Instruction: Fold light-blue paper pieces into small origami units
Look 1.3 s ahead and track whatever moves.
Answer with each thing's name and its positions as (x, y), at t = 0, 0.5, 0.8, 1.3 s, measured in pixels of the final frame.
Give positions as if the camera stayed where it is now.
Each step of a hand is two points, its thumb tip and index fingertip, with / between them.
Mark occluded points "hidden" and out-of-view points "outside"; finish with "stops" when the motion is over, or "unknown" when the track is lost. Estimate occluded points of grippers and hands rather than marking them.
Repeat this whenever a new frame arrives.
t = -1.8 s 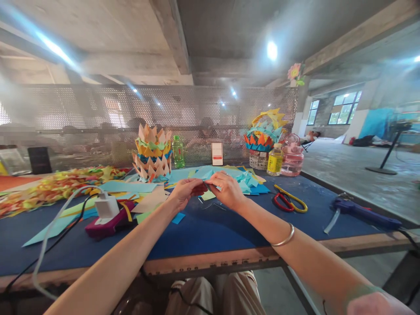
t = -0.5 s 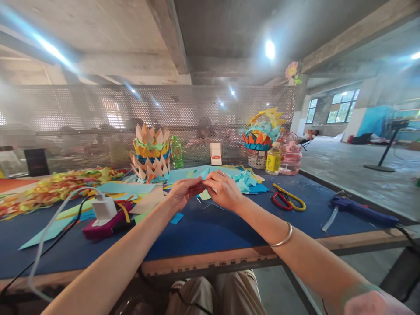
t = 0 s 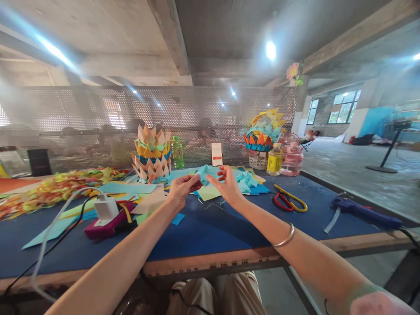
right hand: (210, 177)/(216, 170) (206, 182)/(207, 186) (206, 184)/(210, 188) (206, 192)/(212, 195)

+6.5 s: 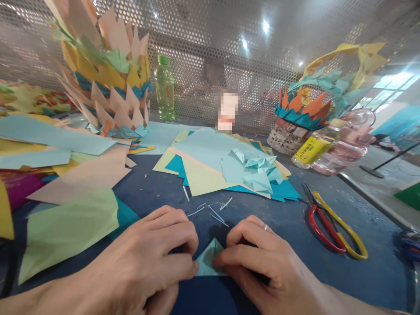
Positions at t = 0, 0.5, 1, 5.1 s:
right hand: (232, 261)/(218, 268) (234, 258)/(222, 268) (238, 257)/(217, 264) (236, 256)/(212, 257)

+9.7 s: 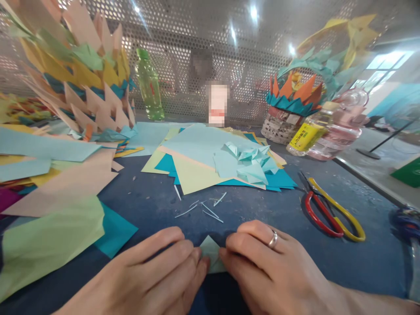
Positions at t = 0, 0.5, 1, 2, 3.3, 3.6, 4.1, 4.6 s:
light-blue folded paper triangle: (210, 255) (211, 255) (212, 265) (239, 156) hidden hidden hidden hidden
light-blue paper square: hidden hidden hidden hidden (202, 159) (192, 179) (190, 183) (170, 193)
right hand: (229, 256)/(225, 265) (233, 256)/(229, 268) (239, 264)/(228, 266) (241, 190)/(237, 176) (192, 153)/(196, 154) (187, 170)/(184, 161) (197, 155)/(194, 160) (165, 198)/(169, 177)

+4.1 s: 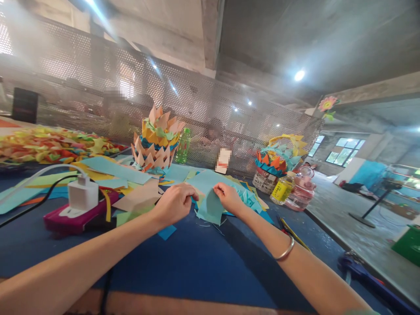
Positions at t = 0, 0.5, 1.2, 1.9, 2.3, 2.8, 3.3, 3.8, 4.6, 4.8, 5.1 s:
light-blue paper square: (210, 206) (205, 206) (208, 214) (210, 211) (211, 207) (210, 199) (213, 205) (210, 201) stops
left hand: (190, 198)/(198, 202) (203, 202)/(197, 208) (199, 199)/(199, 200) (204, 192)/(199, 206) (208, 204)/(200, 209) (207, 203)/(201, 207) (212, 202)/(214, 206) (210, 206)/(208, 202) (211, 203)/(207, 204) stops
right hand: (215, 190)/(212, 193) (204, 207)/(204, 197) (214, 213)/(214, 218) (217, 208)/(219, 211) (231, 202)/(224, 196) (217, 211)/(217, 205) (222, 203)/(227, 207) (220, 204)/(220, 203) (219, 205)/(219, 215) stops

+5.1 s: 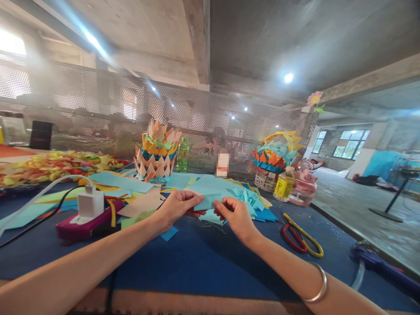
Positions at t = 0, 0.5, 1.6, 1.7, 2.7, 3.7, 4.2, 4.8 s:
light-blue paper square: (208, 200) (204, 205) (214, 195) (214, 195) (207, 208) (211, 204) (218, 198) (208, 201)
left hand: (206, 198)/(205, 203) (210, 213)/(210, 208) (201, 202)/(197, 199) (202, 196)/(200, 195) (208, 210)/(203, 215) (206, 213)/(203, 217) (203, 202)/(200, 205) (204, 207)/(196, 212)
right hand: (215, 202)/(219, 213) (213, 206)/(217, 217) (222, 197)/(226, 207) (222, 197)/(226, 207) (207, 218)/(206, 220) (211, 213)/(212, 216) (219, 206)/(221, 211) (219, 208)/(219, 212)

